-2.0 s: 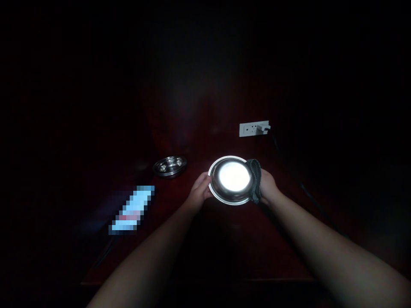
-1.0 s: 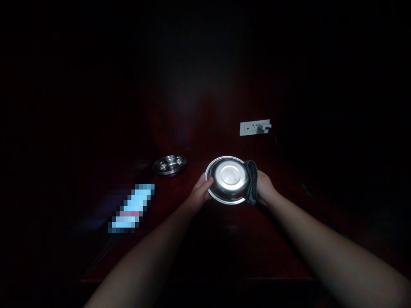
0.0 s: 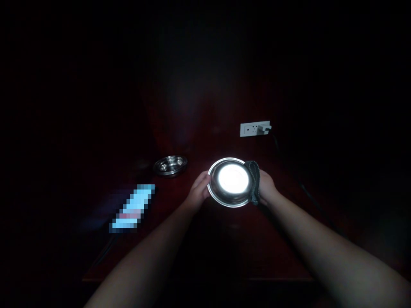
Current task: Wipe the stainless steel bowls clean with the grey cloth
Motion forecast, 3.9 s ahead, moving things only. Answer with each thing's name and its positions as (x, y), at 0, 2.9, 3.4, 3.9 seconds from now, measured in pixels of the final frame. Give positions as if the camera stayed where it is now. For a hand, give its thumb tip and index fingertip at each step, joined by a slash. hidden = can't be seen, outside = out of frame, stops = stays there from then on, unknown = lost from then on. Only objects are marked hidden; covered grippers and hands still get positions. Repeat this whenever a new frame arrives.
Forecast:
stainless steel bowl: (231, 181) (229, 189) (235, 214) (234, 178)
left hand: (210, 176)/(215, 174) (213, 177)/(219, 177) (217, 185)/(228, 191) (207, 171)/(222, 178)
right hand: (246, 167)/(245, 171) (240, 174)/(239, 178) unknown

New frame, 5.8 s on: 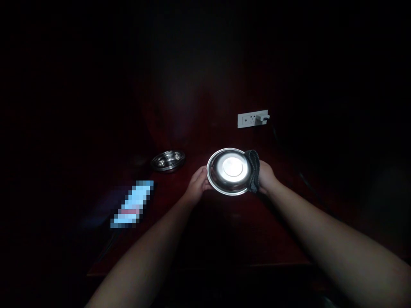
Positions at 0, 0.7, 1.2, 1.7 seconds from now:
stainless steel bowl: (230, 171) (227, 175) (228, 189) (231, 169)

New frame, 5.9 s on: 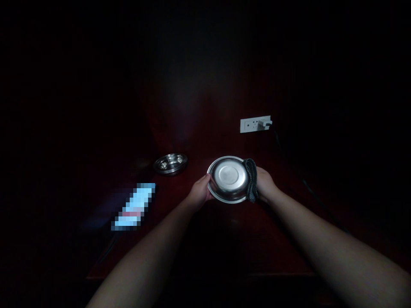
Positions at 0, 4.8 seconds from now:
left hand: (210, 174)/(218, 176) (204, 168)/(220, 170)

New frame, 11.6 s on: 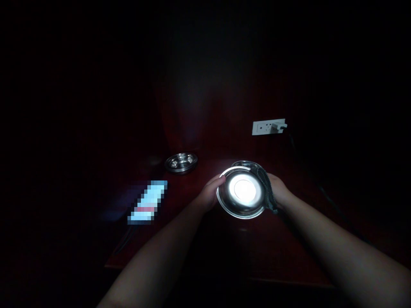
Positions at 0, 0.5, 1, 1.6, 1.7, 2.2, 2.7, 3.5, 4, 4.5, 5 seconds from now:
stainless steel bowl: (242, 192) (241, 191) (243, 185) (240, 185) (241, 184) (237, 183) (238, 183) (241, 181) (242, 179) (238, 181) (234, 182)
grey cloth: (267, 187) hidden hidden (268, 174) (267, 174) (249, 173) (248, 171) (251, 175) (251, 175) (249, 177) (240, 181)
left hand: (226, 176)/(232, 174) (225, 177)/(232, 174) (222, 173)/(232, 174) (226, 175)/(227, 178) (228, 175)/(231, 178) (234, 179)/(242, 180) (233, 178)/(242, 184) (239, 196)/(253, 179) (235, 199)/(239, 166) (235, 191)/(235, 163) (238, 191)/(231, 162)

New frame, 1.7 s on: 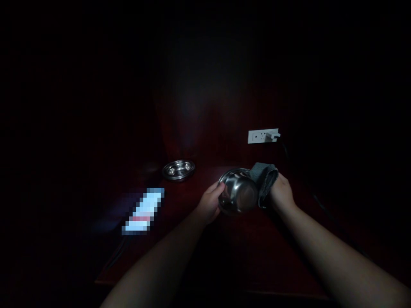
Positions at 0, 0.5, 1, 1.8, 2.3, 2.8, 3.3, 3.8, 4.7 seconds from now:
stainless steel bowl: (238, 192) (235, 191) (235, 191) (239, 189) (239, 186) (236, 188) (232, 190) (233, 186) (246, 200)
grey cloth: (264, 181) (246, 180) (245, 179) (248, 183) (248, 182) (246, 185) (238, 189) (245, 187) (263, 195)
left hand: (225, 183)/(228, 186) (232, 187)/(240, 188) (231, 186)/(240, 191) (237, 204)/(250, 186) (233, 207)/(237, 173) (233, 198)/(232, 171) (236, 199)/(228, 170) (250, 220)/(230, 170) (253, 246)/(245, 177)
right hand: (271, 168)/(262, 175) (247, 181)/(242, 172) (242, 191)/(240, 169) (233, 213)/(242, 171) (237, 206)/(241, 171) (240, 209)/(239, 172) (242, 196)/(232, 177) (244, 194)/(239, 171) (251, 178)/(239, 180)

